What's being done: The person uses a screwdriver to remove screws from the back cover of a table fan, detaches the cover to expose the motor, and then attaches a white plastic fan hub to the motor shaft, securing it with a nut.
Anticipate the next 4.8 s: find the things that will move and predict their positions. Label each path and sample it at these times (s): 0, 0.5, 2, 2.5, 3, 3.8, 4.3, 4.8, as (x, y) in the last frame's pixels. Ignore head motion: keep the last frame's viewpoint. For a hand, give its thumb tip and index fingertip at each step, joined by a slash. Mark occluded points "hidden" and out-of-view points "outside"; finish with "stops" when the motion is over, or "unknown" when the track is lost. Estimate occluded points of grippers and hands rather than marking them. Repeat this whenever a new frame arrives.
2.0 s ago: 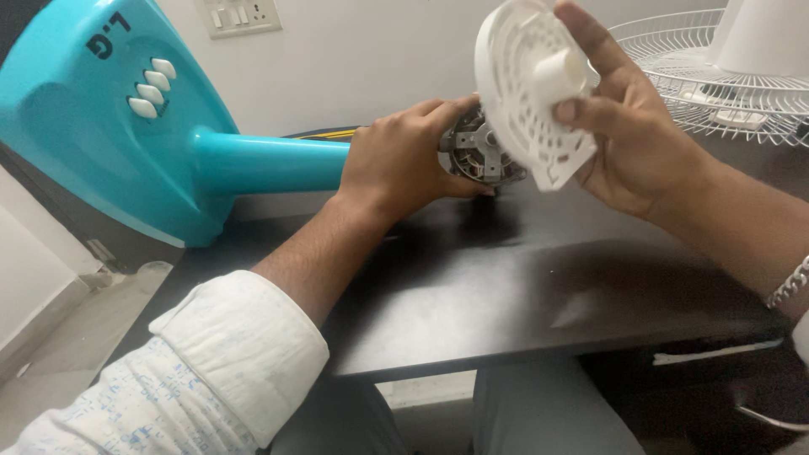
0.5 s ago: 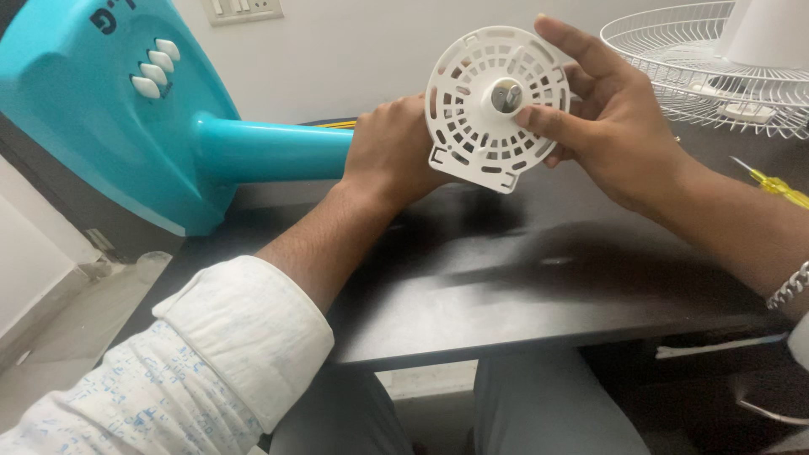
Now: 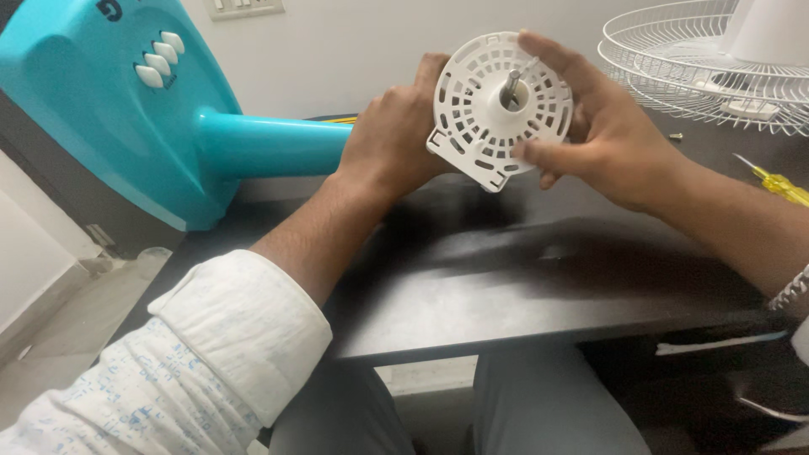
white round slotted plastic motor cover: (503, 109) (502, 116) (518, 108) (517, 110) stops
turquoise table fan body with motor: (195, 131) (197, 132) (210, 135) (205, 139) (195, 144) (190, 150) stops
left hand: (479, 140)/(445, 70) (476, 155)/(445, 43) (483, 197)/(496, 65) (475, 174)/(493, 63) (513, 186)/(491, 62) (509, 200)/(510, 63) (503, 195)/(511, 64) (502, 190)/(506, 63)
right hand: (519, 160)/(532, 32) (501, 194)/(539, 64) (508, 152)/(525, 106) (507, 157)/(532, 79) (510, 151)/(525, 92) (508, 165)/(529, 86) stops

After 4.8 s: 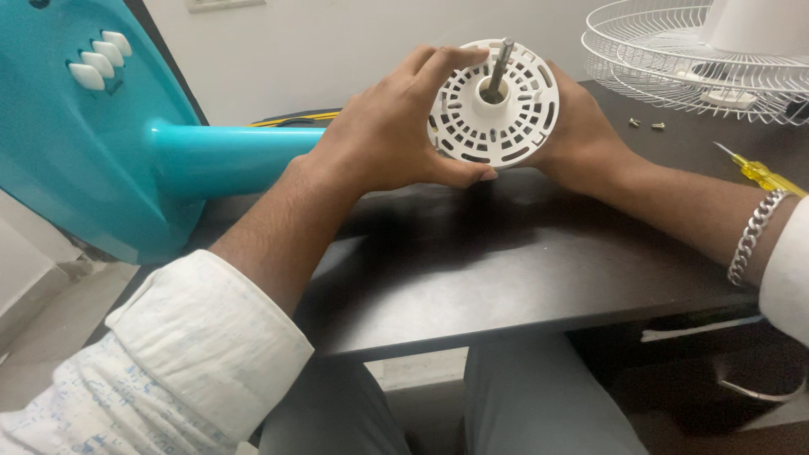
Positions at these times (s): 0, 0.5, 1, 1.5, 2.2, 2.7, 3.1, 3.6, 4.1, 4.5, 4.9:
small metal screw: (635, 121) (635, 121) (635, 121) (635, 121) (635, 121) (635, 121) (635, 121) (624, 130) (581, 153) stops
right hand: (486, 155)/(505, 75) (486, 160)/(508, 73) (484, 179)/(513, 66) (493, 167)/(512, 92) (496, 180)/(514, 87) (558, 171)/(562, 104) (660, 130)/(647, 117) (639, 132)/(629, 125) (589, 158)/(580, 149) (571, 112)/(567, 100) (550, 47)/(543, 35)

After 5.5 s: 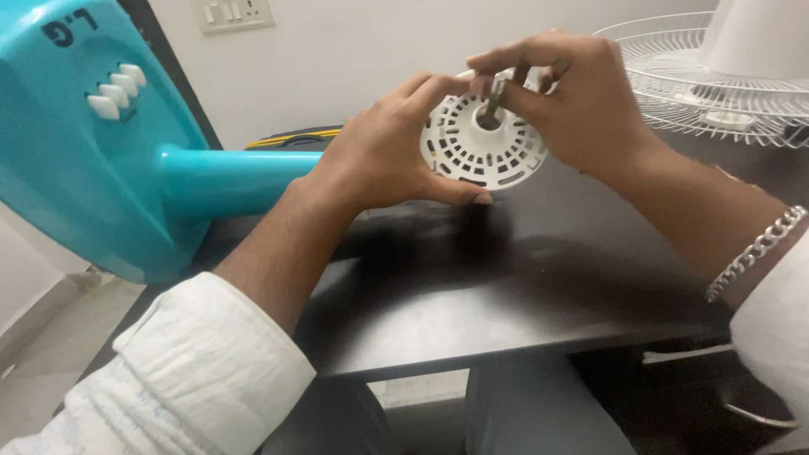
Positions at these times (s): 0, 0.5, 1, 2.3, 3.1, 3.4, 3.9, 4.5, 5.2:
left hand: (479, 207)/(471, 86) (473, 211)/(474, 82) (475, 209)/(474, 86) (446, 195)/(478, 84) (453, 192)/(481, 80) (449, 194)/(475, 81) (450, 202)/(471, 80) (487, 219)/(473, 80) (490, 211)/(474, 72)
right hand: (493, 88)/(479, 69) (494, 90)/(487, 73) (500, 93)/(499, 80) (500, 98)/(501, 81) (557, 55)/(540, 81) (546, 96)/(511, 112) (486, 193)/(505, 114) (488, 186)/(511, 108) (490, 191)/(515, 101)

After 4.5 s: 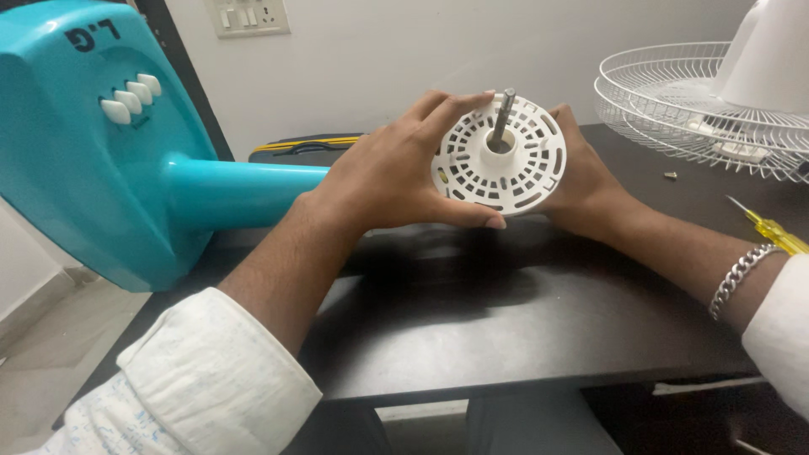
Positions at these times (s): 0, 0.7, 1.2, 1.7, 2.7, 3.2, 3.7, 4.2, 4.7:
left hand: (494, 236)/(485, 99) (498, 227)/(486, 91) (493, 229)/(486, 92) (496, 229)/(482, 90) (481, 228)/(479, 87) (479, 230)/(485, 91) (479, 228)/(485, 91) stops
right hand: (494, 202)/(519, 126) (495, 207)/(523, 120) (497, 204)/(526, 123) (493, 213)/(511, 115) (499, 204)/(534, 121) (503, 202)/(540, 121) (501, 200)/(539, 120) stops

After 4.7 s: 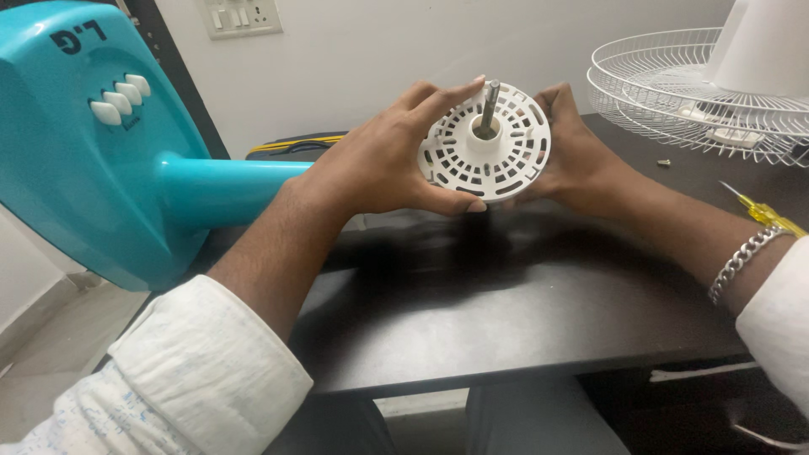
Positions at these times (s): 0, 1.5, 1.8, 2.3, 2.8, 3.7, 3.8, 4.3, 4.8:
right hand: (497, 203)/(526, 112) (543, 69)/(544, 60) (532, 71)/(535, 64) (511, 88)/(513, 83) (495, 104)/(496, 91) (492, 122)/(489, 100) stops

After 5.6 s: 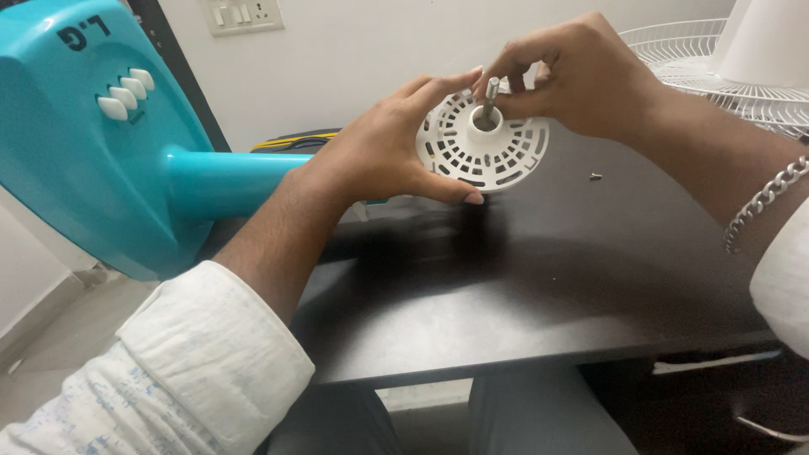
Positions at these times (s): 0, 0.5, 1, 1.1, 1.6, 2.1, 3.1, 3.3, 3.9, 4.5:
right hand: (494, 108)/(496, 89) (492, 111)/(485, 96) (496, 107)/(493, 71) (497, 107)/(490, 74) (497, 106)/(491, 73) (499, 107)/(493, 78) (501, 106)/(491, 81) (500, 107)/(494, 77) (500, 110)/(487, 82) (498, 109)/(489, 82)

